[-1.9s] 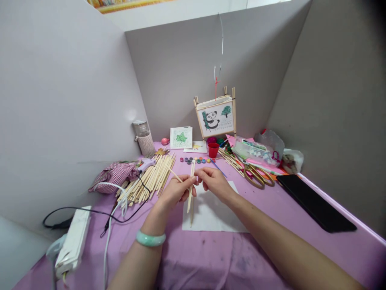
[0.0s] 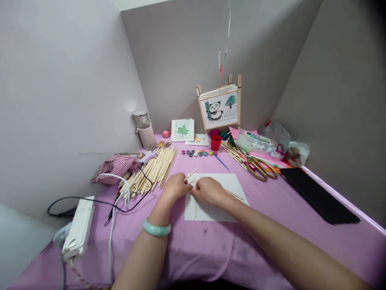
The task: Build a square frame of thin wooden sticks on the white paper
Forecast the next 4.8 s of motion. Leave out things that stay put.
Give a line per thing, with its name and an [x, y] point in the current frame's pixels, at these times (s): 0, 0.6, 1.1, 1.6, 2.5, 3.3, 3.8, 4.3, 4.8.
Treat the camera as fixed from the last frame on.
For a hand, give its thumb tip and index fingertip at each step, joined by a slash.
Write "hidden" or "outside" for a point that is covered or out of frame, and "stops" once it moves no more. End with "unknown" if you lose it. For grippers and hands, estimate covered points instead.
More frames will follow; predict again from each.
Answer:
thin wooden stick: [222, 189] [222, 190] [223, 190] [220, 186] [224, 188] [215, 179] [213, 177] stops
right hand: [194, 190]/[198, 193] [194, 191]/[200, 195] [194, 188]/[198, 191] [203, 177]/[204, 180] [220, 186]/[221, 186] [214, 175]/[213, 176] [210, 176]/[211, 176] stops

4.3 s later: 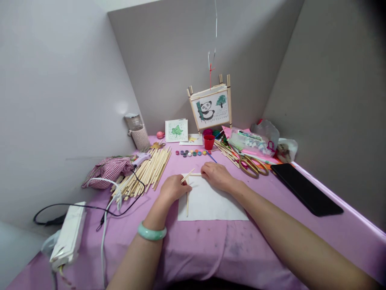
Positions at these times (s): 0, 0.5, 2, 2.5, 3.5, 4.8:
right hand: [204, 173]/[204, 175] [203, 174]/[203, 175] [223, 175]/[221, 176] stops

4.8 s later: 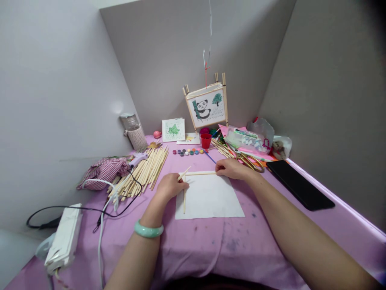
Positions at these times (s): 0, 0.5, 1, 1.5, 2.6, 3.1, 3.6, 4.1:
thin wooden stick: [180, 177] [183, 176] [186, 174] [193, 169] [209, 206] [208, 210] stops
thin wooden stick: [182, 176] [175, 170] [184, 171] [181, 171] [180, 175] [180, 177] stops
left hand: [186, 185]/[182, 186] [177, 171]/[178, 178] [191, 172]/[192, 178] [189, 173]/[187, 179] [185, 179]/[182, 188] [184, 181]/[183, 187] [185, 184]/[183, 186] [184, 186]/[183, 187]
right hand: [219, 173]/[218, 174] [218, 171]/[218, 173] [194, 170]/[192, 166] [204, 160]/[204, 155] [206, 203]/[202, 206] [206, 208]/[204, 213] [204, 211]/[204, 213] [204, 211]/[203, 215]

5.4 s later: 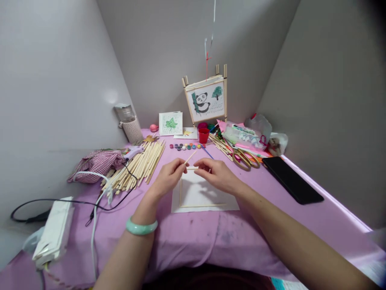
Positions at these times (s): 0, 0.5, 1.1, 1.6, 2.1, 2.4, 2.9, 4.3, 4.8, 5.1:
thin wooden stick: [186, 162] [195, 164] [206, 156] [224, 180] [225, 187] stops
left hand: [186, 164]/[188, 169] [190, 168]/[194, 171] [197, 176]/[193, 182] [189, 171]/[188, 178] [188, 173]/[187, 180] [188, 173]/[187, 181] [187, 173]/[187, 180] [209, 191]/[211, 192] [211, 205]/[213, 207] [211, 204]/[213, 206]
right hand: [196, 171]/[194, 169] [203, 158]/[201, 159] [210, 150]/[208, 154] [222, 173]/[223, 173] [223, 179]/[223, 179] [223, 180]/[223, 181] [223, 180]/[225, 182] stops

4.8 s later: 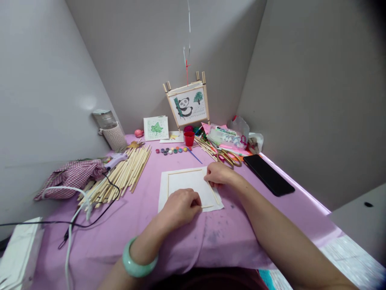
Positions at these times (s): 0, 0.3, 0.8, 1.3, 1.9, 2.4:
left hand: [197, 207]/[200, 209] [197, 207]/[199, 209] [197, 208]/[199, 209] [203, 190]/[207, 192] [211, 190]/[215, 191] [211, 190]/[216, 191]
right hand: [208, 181]/[211, 186] [206, 181]/[211, 186] [206, 181]/[211, 187] [213, 184]/[214, 187] [216, 188]/[216, 190] [216, 190]/[216, 190]

